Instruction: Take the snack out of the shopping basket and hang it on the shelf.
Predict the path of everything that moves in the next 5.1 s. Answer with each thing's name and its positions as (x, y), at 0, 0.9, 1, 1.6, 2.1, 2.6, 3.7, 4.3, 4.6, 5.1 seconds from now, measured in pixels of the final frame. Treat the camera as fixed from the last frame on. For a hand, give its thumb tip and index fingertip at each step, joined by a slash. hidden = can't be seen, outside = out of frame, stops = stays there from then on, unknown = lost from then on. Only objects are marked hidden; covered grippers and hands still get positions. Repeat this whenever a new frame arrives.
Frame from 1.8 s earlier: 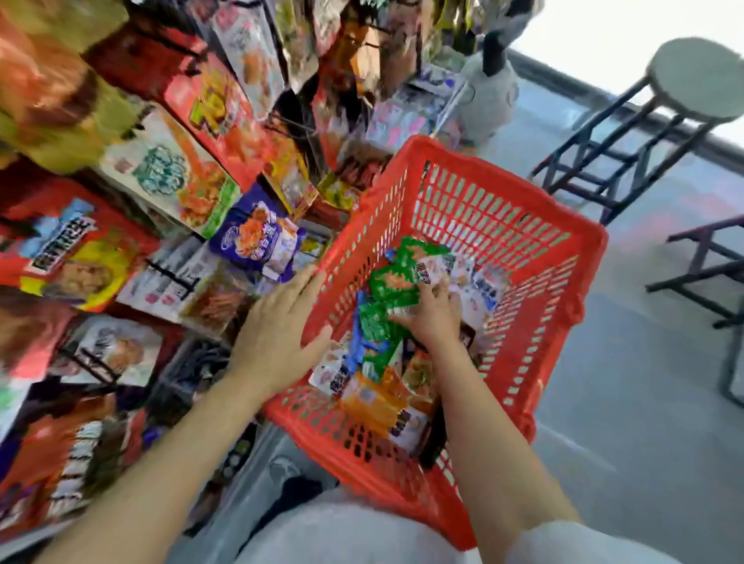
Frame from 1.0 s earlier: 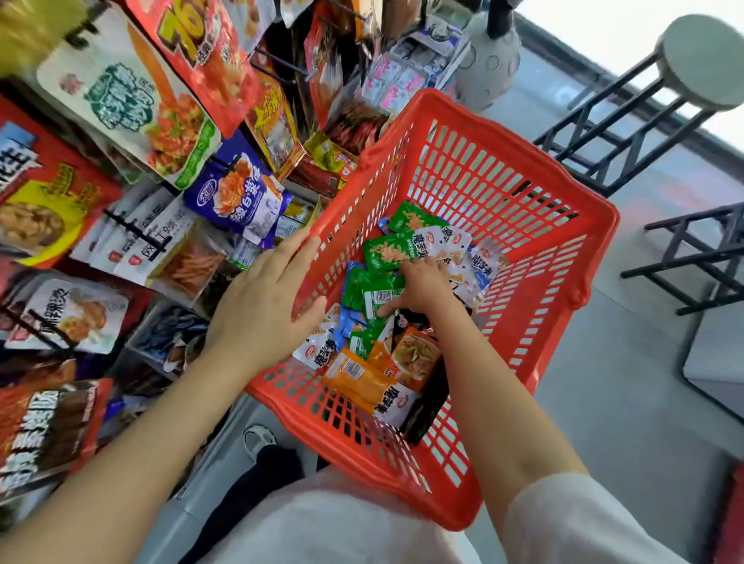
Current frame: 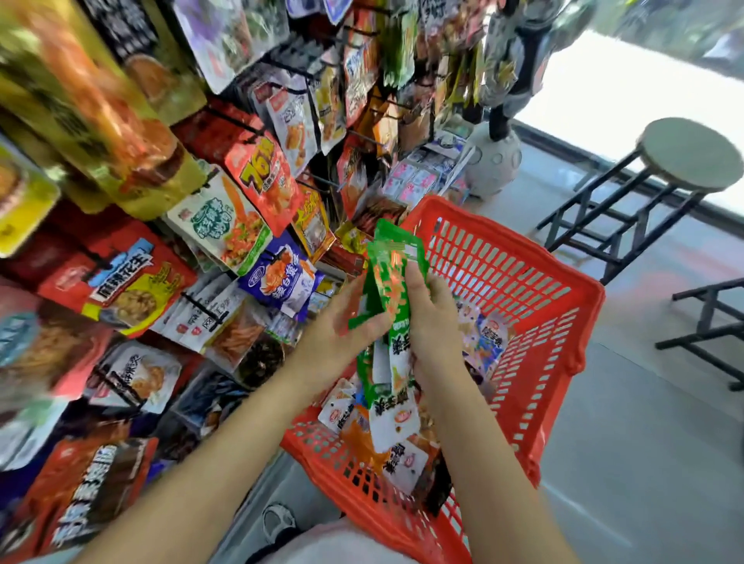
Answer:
stack of green snack packets: (392, 326) (446, 299) (435, 303) (319, 287) (192, 380) outside hidden hidden hidden hidden
left hand: (392, 319)/(381, 283) (357, 330)/(344, 300) (344, 316)/(330, 288) (325, 267)/(294, 270) (212, 373)/(81, 298) outside unknown
right hand: (409, 256)/(403, 270) (439, 274)/(484, 282) (429, 273)/(464, 282) (342, 312)/(345, 288) (206, 408)/(234, 331) outside unknown

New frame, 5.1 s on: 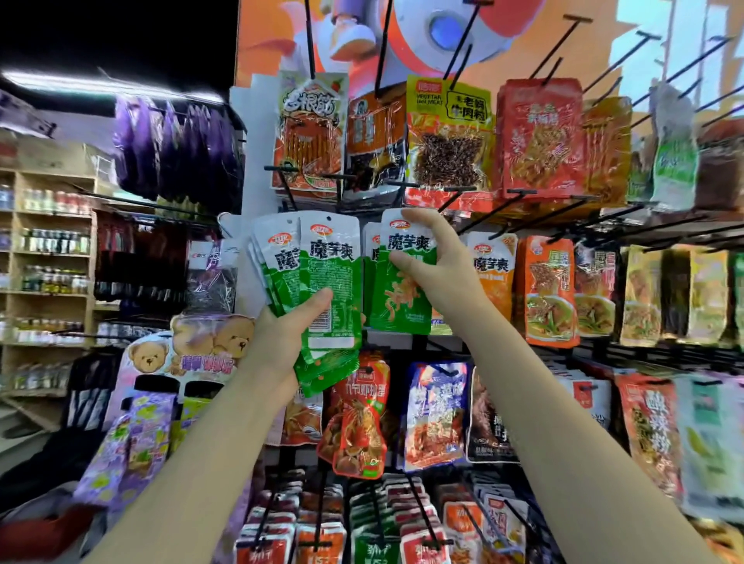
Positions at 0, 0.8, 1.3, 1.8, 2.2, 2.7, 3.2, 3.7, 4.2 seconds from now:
stack of green snack packets: (312, 297) (316, 295) (327, 296) (401, 291) (450, 296) (342, 290) (323, 287) stops
green konjac snack packet: (405, 272) (397, 275) (376, 266) (376, 266) (376, 266) (376, 266) (376, 266) hidden hidden
green konjac snack packet: hidden hidden (407, 269) (445, 282) (535, 295) (443, 287) (406, 267) (398, 266) (395, 266)
left hand: (347, 277)/(317, 264) (347, 288)/(333, 273) (370, 274)/(346, 276) (429, 282)/(433, 271) (503, 272)/(426, 272) (368, 274)/(358, 271) (346, 282)/(344, 280) (346, 279)/(343, 271) (345, 277)/(338, 268)
right hand: (391, 246)/(400, 212) (394, 238)/(397, 215) (392, 250)/(404, 252) (435, 262)/(451, 255) (521, 272)/(549, 224) (434, 254)/(435, 228) (400, 227)/(402, 207) (390, 222)/(389, 208) (388, 218)/(394, 200)

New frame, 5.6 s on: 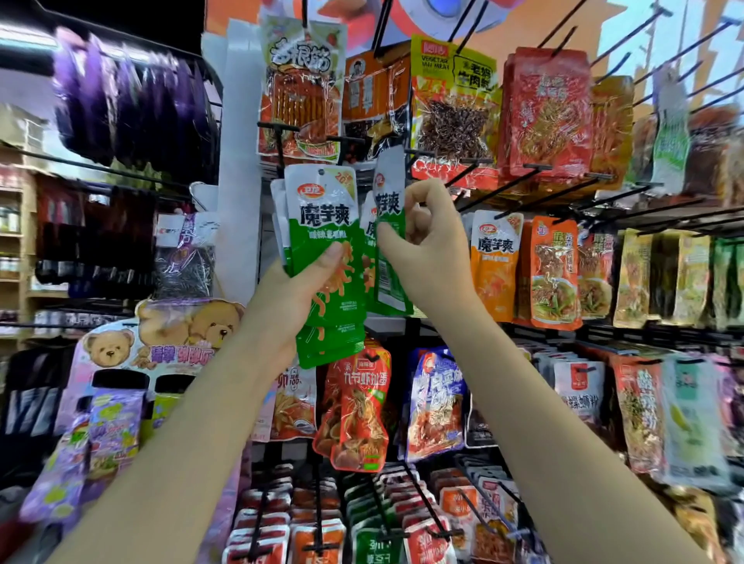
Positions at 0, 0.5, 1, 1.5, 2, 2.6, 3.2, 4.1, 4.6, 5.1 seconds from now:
stack of green snack packets: (323, 265) (310, 267) (323, 275) (324, 278) (314, 294) (328, 277) (333, 279) (331, 269) (334, 267) (337, 269)
green konjac snack packet: (392, 233) (360, 252) (408, 248) (413, 247) (401, 275) (401, 275) hidden hidden hidden hidden
green konjac snack packet: hidden hidden hidden hidden (351, 270) (412, 248) (400, 258) (374, 250) hidden hidden
left hand: (348, 246)/(343, 243) (345, 252)/(345, 245) (346, 255)/(351, 267) (340, 258)/(348, 267) (367, 259)/(350, 256) (353, 265)/(345, 257) (364, 269)/(342, 250) (343, 263)/(339, 252) (350, 263)/(339, 251) (352, 265)/(344, 254)
right hand: (384, 226)/(403, 222) (352, 238)/(358, 212) (411, 217)/(404, 180) (414, 203)/(411, 180) (360, 230)/(367, 248) (412, 207)/(416, 178) (402, 221)/(401, 211) (402, 204)/(407, 178) (402, 210)/(414, 178) (405, 205)/(412, 174)

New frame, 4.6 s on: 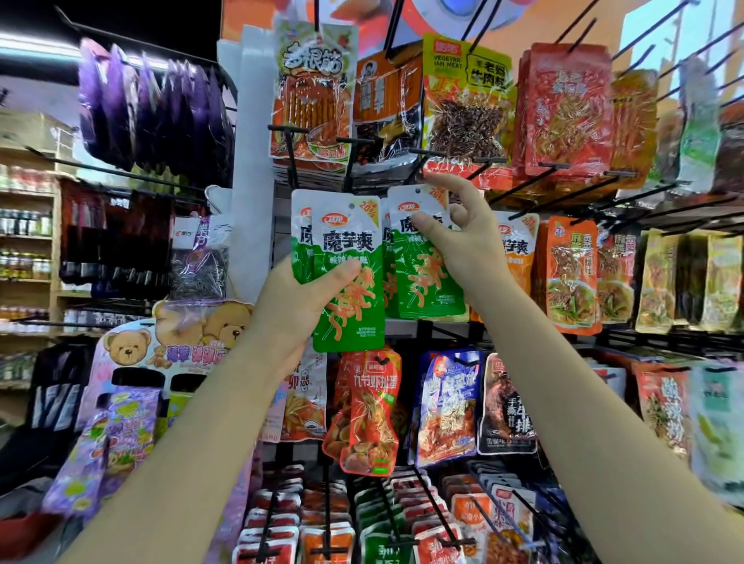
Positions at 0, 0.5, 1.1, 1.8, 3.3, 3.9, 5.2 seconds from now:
stack of green snack packets: (342, 270) (346, 272) (345, 273) (339, 264) (412, 249) (408, 250) (398, 254)
green konjac snack packet: (423, 252) (421, 248) (403, 258) (385, 260) hidden hidden hidden
green konjac snack packet: hidden hidden hidden (425, 252) (382, 222) (382, 222) hidden
left hand: (358, 265)/(348, 253) (361, 268)/(352, 256) (361, 267)/(353, 254) (355, 260)/(356, 268) (413, 233)/(400, 242) (402, 236)/(398, 245) (390, 264)/(368, 220)
right hand: (412, 212)/(423, 179) (414, 207)/(422, 175) (402, 230)/(411, 212) (427, 206)/(424, 183) (405, 178)/(413, 186) (408, 172)/(410, 188) (400, 257)/(426, 212)

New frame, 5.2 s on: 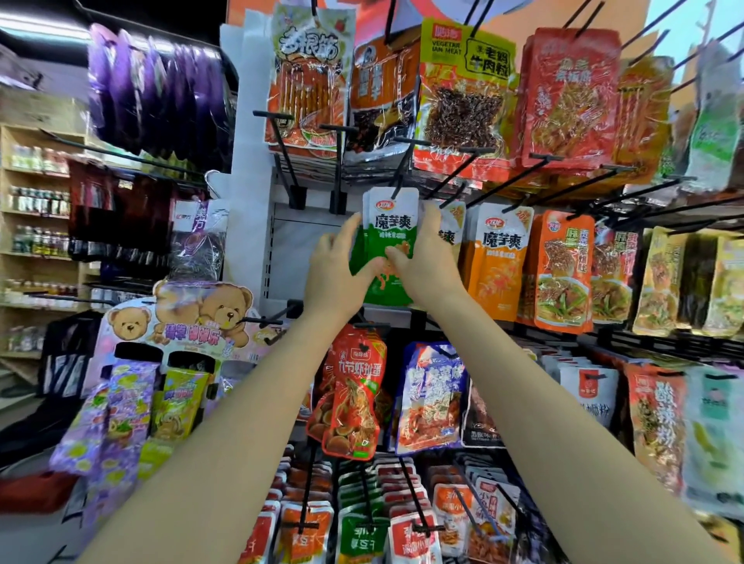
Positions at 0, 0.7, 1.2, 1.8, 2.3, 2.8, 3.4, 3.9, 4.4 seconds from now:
stack of green snack packets: (388, 244) (389, 244) (424, 283) hidden hidden hidden hidden hidden hidden
left hand: (380, 254)/(360, 210) (378, 264)/(368, 230) (495, 379)/(498, 338) outside outside outside outside outside outside
right hand: (390, 247)/(419, 203) (392, 261)/(409, 238) (537, 416)/(532, 389) outside outside outside outside outside outside

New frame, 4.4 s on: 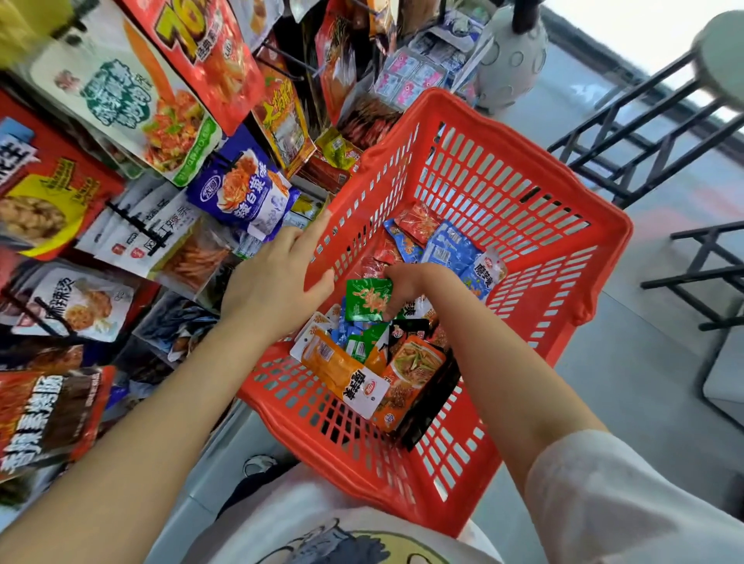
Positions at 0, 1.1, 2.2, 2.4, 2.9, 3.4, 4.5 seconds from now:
bunch of green and blue snack packets: (378, 300) (414, 247) (420, 283) (396, 287) (406, 303) (415, 314) (372, 245)
left hand: (331, 262)/(320, 199) (411, 257)/(398, 220) (377, 244)/(351, 243) (400, 251)/(362, 246) (380, 271)/(377, 267) (391, 277)/(384, 253) (383, 234)/(350, 230)
right hand: (383, 318)/(384, 269) (422, 215)/(411, 203) (469, 260)/(460, 242) (432, 265)/(437, 251) (431, 283)/(423, 266) (432, 298)/(422, 275) (391, 281)/(414, 267)

